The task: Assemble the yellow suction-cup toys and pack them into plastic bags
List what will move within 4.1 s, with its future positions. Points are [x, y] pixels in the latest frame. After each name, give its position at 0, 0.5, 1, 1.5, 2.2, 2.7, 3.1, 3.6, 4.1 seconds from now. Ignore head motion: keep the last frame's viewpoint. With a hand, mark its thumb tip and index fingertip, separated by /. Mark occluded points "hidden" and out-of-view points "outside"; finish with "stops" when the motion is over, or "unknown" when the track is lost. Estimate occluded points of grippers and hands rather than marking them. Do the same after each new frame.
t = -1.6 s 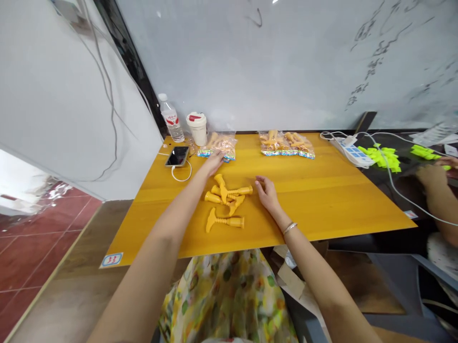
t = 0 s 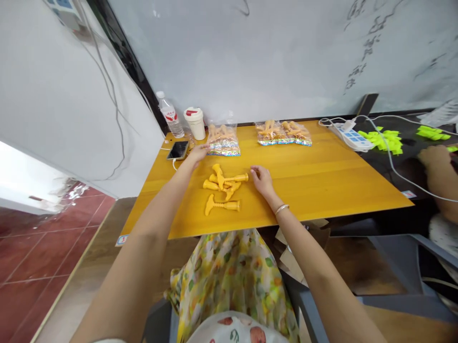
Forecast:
clear plastic bag: [223, 140] [241, 132] [242, 134] [237, 134] stops
yellow hammer-shaped toy: [236, 179] [236, 179] [236, 179] [230, 180] [227, 161] [229, 162] [239, 162] [216, 156] [216, 156]
yellow hammer-shaped toy: [220, 176] [220, 176] [220, 176] [220, 176] [220, 176] [220, 176] [220, 176] [219, 171] [218, 167]
left hand: [213, 149]/[211, 147] [227, 127]/[229, 124] [246, 138]/[247, 135] [206, 165]/[206, 164] stops
right hand: [252, 170]/[250, 169] [252, 170]/[250, 170] [252, 170]/[249, 170] [241, 178]/[238, 173] [236, 166]/[238, 161] [242, 166]/[233, 165] [244, 165]/[245, 162] [220, 167]/[226, 167] [222, 170]/[221, 166]

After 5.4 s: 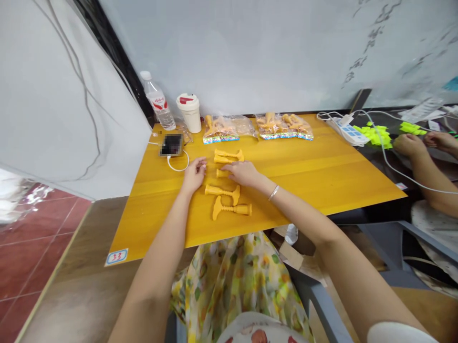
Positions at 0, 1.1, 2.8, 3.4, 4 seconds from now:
yellow hammer-shaped toy: [227, 173] [222, 167] [220, 163] [227, 166] [227, 166]
yellow T-handled toy screw: [233, 194] [233, 184] [232, 180] [232, 180] [236, 176]
yellow toy sleeve: [213, 190] [217, 177] [214, 178] [214, 178] [218, 174]
right hand: [230, 176]/[223, 168] [222, 183]/[221, 176] [225, 164]/[226, 160] [224, 174]/[224, 172] [223, 206]/[212, 189]

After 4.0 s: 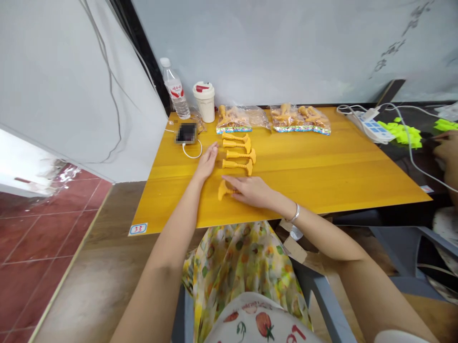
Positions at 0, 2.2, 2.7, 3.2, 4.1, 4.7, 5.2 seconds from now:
yellow T-handled toy screw: [225, 191] [250, 182] stops
left hand: [214, 147]/[218, 142] [214, 148]/[217, 143] [214, 148]/[217, 143] [214, 148]/[217, 143] [216, 147]/[219, 146] [217, 148]/[224, 151] [216, 149]/[221, 147]

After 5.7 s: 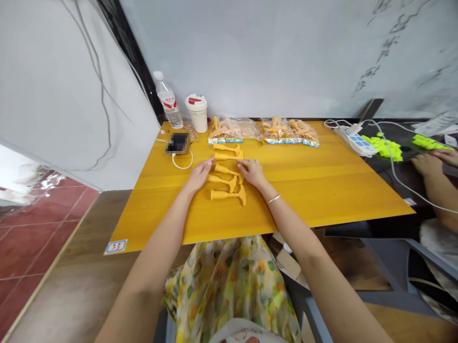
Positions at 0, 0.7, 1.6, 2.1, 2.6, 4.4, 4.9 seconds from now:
yellow hammer-shaped toy: [229, 171] [228, 171] [233, 166] [230, 167] [227, 168] [224, 163] [226, 158]
yellow T-handled toy screw: [230, 183] [232, 181] [232, 181] [232, 181] [232, 179] [230, 174] [233, 170]
yellow toy sleeve: [214, 178] [216, 177] [216, 177] [216, 177] [219, 177] [218, 172] [221, 170]
left hand: [210, 162]/[215, 159] [213, 162]/[218, 160] [205, 157]/[205, 149] unknown
right hand: [239, 166]/[236, 162] [235, 167]/[233, 159] [246, 163]/[245, 158] [241, 163]/[239, 158] [231, 180]/[228, 176] [222, 168]/[228, 156] [227, 164]/[230, 153]

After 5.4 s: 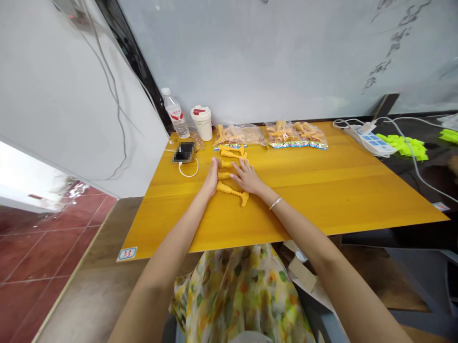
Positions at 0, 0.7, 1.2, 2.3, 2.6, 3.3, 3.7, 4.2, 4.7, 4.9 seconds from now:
yellow T-handled toy screw: [241, 199] [242, 197] [239, 189] [248, 190] [248, 190] [248, 190] [247, 190] [239, 176] [242, 175] [253, 171]
yellow toy sleeve: [222, 192] [224, 188] [226, 185] [228, 185] [228, 185] [228, 185] [230, 187] [224, 178] [219, 178] [206, 171]
right hand: [230, 175]/[233, 163] [229, 173]/[233, 162] [227, 188]/[228, 173] [254, 168]/[255, 161] [255, 168]/[254, 162] [247, 166]/[250, 176] [248, 170]/[243, 168] [241, 173]/[239, 177] [243, 177]/[240, 182] [249, 170]/[243, 171]

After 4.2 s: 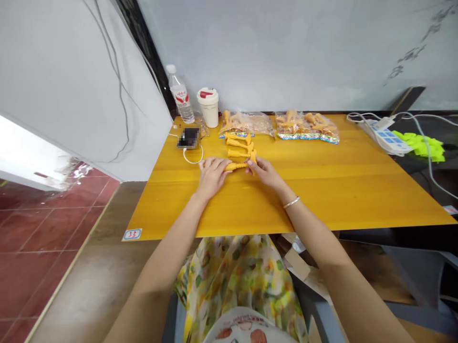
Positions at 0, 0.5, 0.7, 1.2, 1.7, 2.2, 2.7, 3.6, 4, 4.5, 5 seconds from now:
yellow T-handled toy screw: [248, 165] [248, 165] [248, 165] [248, 165] [248, 165] [248, 165] [247, 167] [244, 166] [279, 144] [283, 158] [283, 159]
yellow T-handled toy screw: [246, 166] [250, 164] [261, 161] [277, 153] [277, 154] [281, 158] [287, 162] stops
yellow toy sleeve: [232, 166] [232, 166] [232, 166] [232, 166] [232, 166] [232, 166] [229, 166] [221, 167] [200, 153] [206, 156] [208, 162]
yellow toy sleeve: [230, 167] [225, 166] [211, 159] [209, 164] [211, 165] [212, 165] hidden hidden [210, 165] stops
left hand: [231, 171]/[232, 163] [224, 163]/[221, 165] [213, 156]/[210, 158] [209, 169]/[209, 162] [210, 169]/[212, 160] [210, 170]/[213, 157] [225, 170]/[228, 163] [209, 155]/[217, 164] [192, 152]/[195, 157] [201, 159]/[199, 157] [206, 163]/[204, 160]
right hand: [249, 162]/[246, 166] [251, 167]/[247, 171] [257, 159]/[249, 161] [279, 158]/[274, 157] [277, 160]/[275, 156] [287, 160]/[279, 156] [258, 157]/[255, 156] [249, 170]/[240, 174] [275, 147]/[274, 144] [285, 158]/[285, 159] [292, 159]/[293, 157]

